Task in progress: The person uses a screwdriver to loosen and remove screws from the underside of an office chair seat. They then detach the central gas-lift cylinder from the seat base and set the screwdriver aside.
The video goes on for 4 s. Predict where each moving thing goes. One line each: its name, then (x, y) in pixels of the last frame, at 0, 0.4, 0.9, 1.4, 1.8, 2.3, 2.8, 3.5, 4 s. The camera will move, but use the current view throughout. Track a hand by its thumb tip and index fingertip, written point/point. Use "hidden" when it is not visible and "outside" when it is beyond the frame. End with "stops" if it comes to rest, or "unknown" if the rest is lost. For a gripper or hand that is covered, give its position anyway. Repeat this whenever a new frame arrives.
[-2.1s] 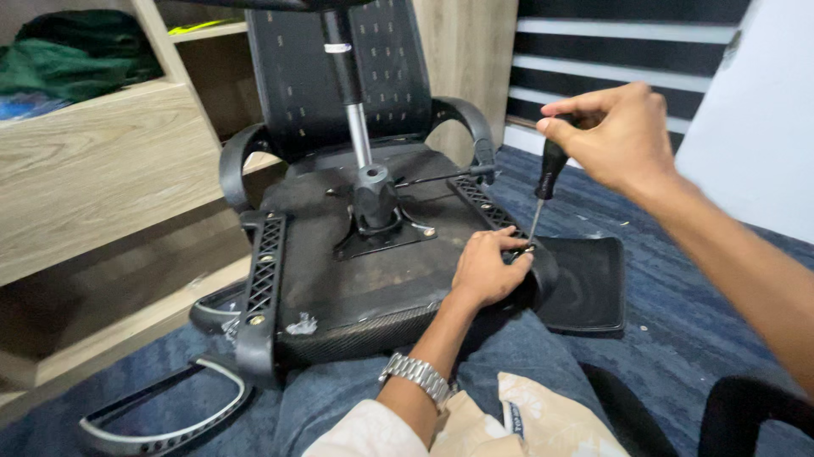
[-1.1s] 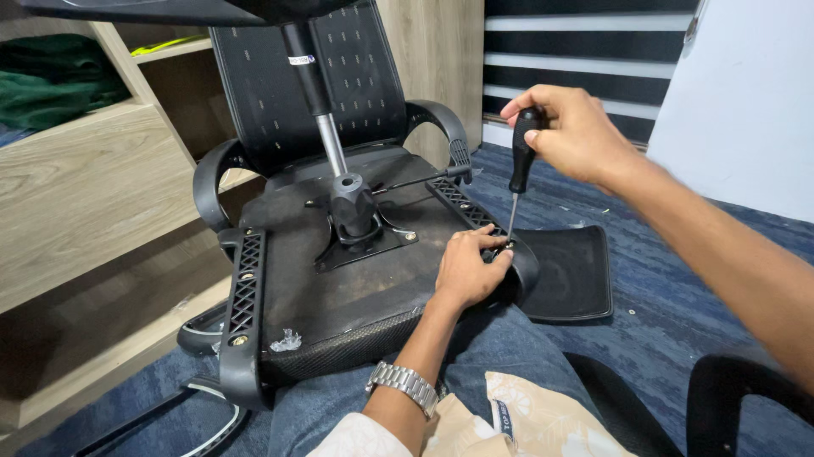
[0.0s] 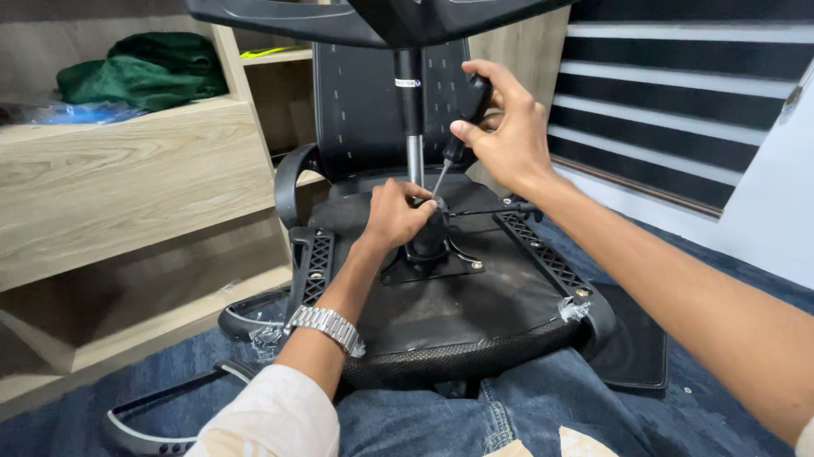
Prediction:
right hand: (455, 127)/(467, 64) (447, 126)/(453, 62) (469, 98)/(455, 75) (477, 93)/(483, 83) (476, 83)/(477, 75) (459, 84)/(463, 77) (455, 81)/(455, 72) (464, 91)/(465, 79) (466, 89)/(465, 78)

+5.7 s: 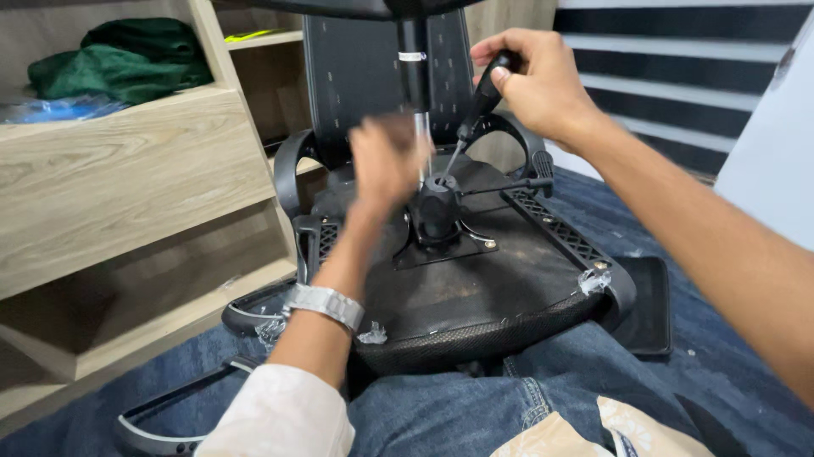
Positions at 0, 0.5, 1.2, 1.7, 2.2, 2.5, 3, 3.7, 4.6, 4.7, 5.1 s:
black-handled screwdriver: (476, 117) (481, 116) (471, 114) (426, 113) (425, 112) (430, 120) (449, 120) (466, 113) (443, 103) (437, 102) (448, 106)
left hand: (435, 140)/(412, 121) outside (393, 118)/(379, 89) (434, 184)/(432, 179) (433, 185)/(428, 183) (433, 184)/(428, 178) (439, 184)/(435, 173) (438, 182)/(434, 177) stops
right hand: (500, 72)/(479, 53) (507, 74)/(490, 55) (485, 65)/(481, 46) (420, 78)/(420, 75) (419, 81)/(424, 80) (428, 78)/(436, 92) (445, 60)/(440, 75) (491, 55)/(491, 64) (428, 43)/(435, 32) (424, 39)/(431, 27) (461, 54)/(440, 34)

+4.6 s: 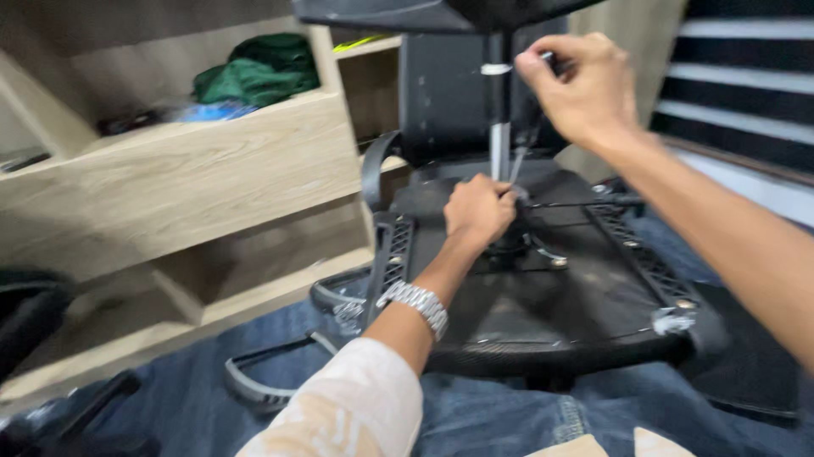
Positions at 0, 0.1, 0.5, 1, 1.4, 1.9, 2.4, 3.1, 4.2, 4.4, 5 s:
right hand: (526, 65)/(535, 54) (522, 61)/(531, 49) (557, 76)/(539, 56) (544, 62)/(541, 49) (525, 64)/(526, 59) (540, 72)/(526, 59) (547, 67)/(528, 48) (540, 68)/(521, 54) (550, 73)/(528, 53) (531, 79)/(527, 61) (533, 79)/(525, 62)

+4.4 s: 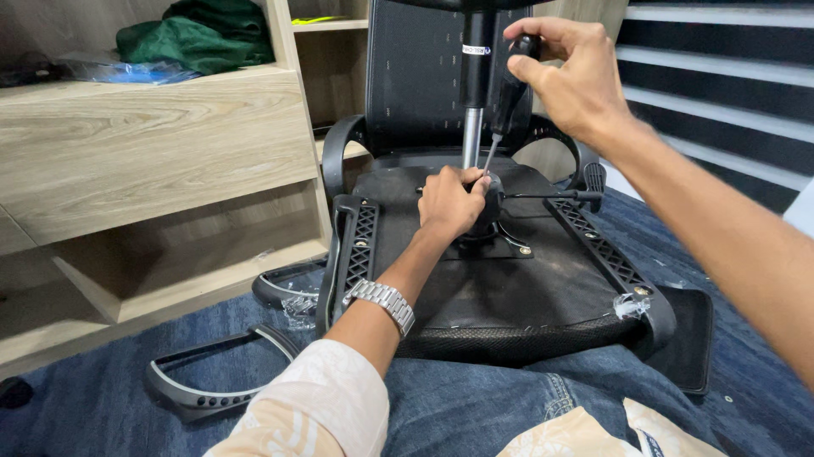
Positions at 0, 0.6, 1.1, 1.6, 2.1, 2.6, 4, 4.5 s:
black-handled screwdriver: (505, 105) (508, 108) (511, 106) (507, 108) (509, 106) (510, 107) (531, 113) (518, 114)
right hand: (516, 59)/(512, 41) (519, 59)/(510, 40) (530, 55)/(508, 36) (513, 59)/(507, 36) (505, 56)/(513, 36) (528, 56)/(506, 34) (557, 75)/(549, 36) (552, 78)/(532, 41)

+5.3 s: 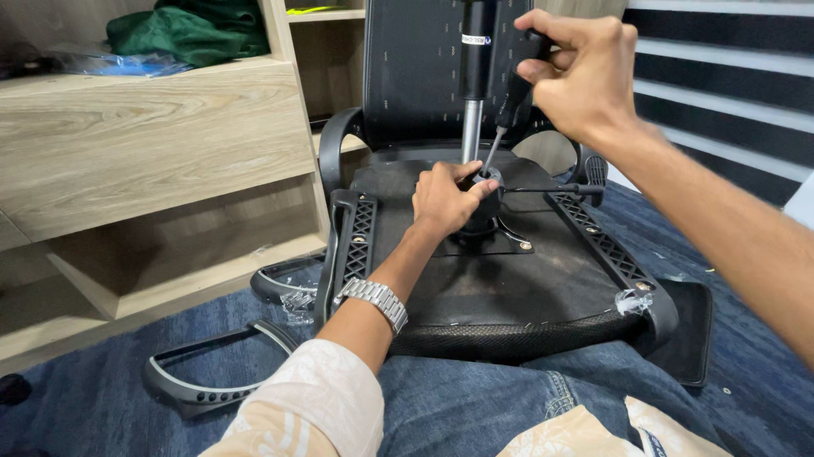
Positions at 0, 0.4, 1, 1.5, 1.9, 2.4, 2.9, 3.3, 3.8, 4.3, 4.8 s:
black-handled screwdriver: (513, 99) (512, 100) (515, 97) (486, 100) (473, 103) (482, 95) (477, 90) (484, 93) stops
left hand: (497, 186)/(477, 165) (492, 183)/(483, 166) (490, 184)/(481, 167) (486, 187)/(474, 172) (487, 187)/(476, 176) (494, 172)/(475, 171) (489, 152)/(488, 160) (492, 151)/(491, 158) (494, 152)/(493, 158) (501, 149)/(499, 155) (493, 151)/(492, 157)
right hand: (539, 68)/(521, 22) (524, 56)/(526, 20) (520, 72)/(525, 21) (483, 72)/(487, 28) (468, 93)/(464, 30) (474, 95)/(480, 25) (517, 74)/outside (603, 34)/outside (690, 30)/outside outside (724, 18)/outside

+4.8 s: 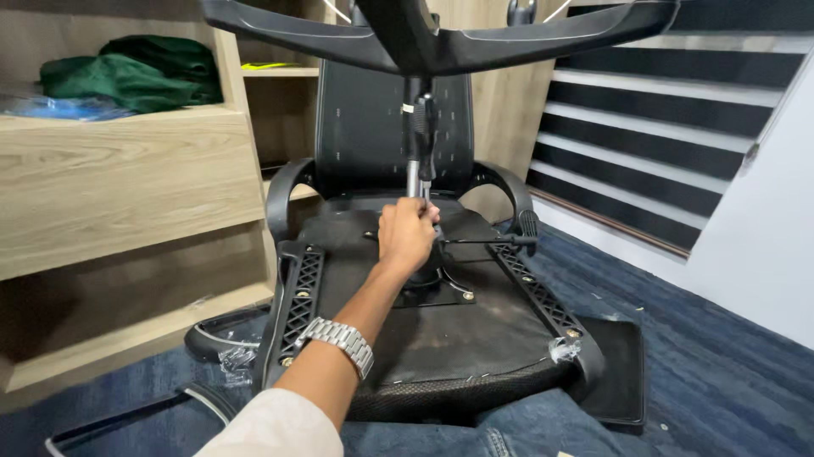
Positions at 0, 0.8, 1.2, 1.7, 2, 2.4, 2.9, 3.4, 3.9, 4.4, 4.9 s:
black-handled screwdriver: (426, 155) (421, 159) (416, 162) (416, 166) (439, 162) (441, 162) (436, 159) (440, 167) (442, 164) (440, 169) (452, 169)
left hand: (431, 208)/(431, 213) (420, 213)/(427, 214) (426, 215)/(425, 217) (429, 222)/(426, 219) (437, 228)/(422, 211) (446, 246)/(419, 214) (443, 253)/(422, 230) (447, 254)/(429, 239) (443, 217)/(424, 231) (435, 218)/(433, 227) (451, 234)/(436, 230)
right hand: (593, 118)/(602, 87) (401, 142)/(413, 94) (403, 139)/(412, 99) (414, 144)/(399, 102) (418, 166)/(442, 97) (428, 165)/(447, 93) (421, 169)/(453, 91) (419, 170)/(451, 94) (436, 173)/(446, 94) (428, 171)/(450, 96) (442, 167)/(472, 99)

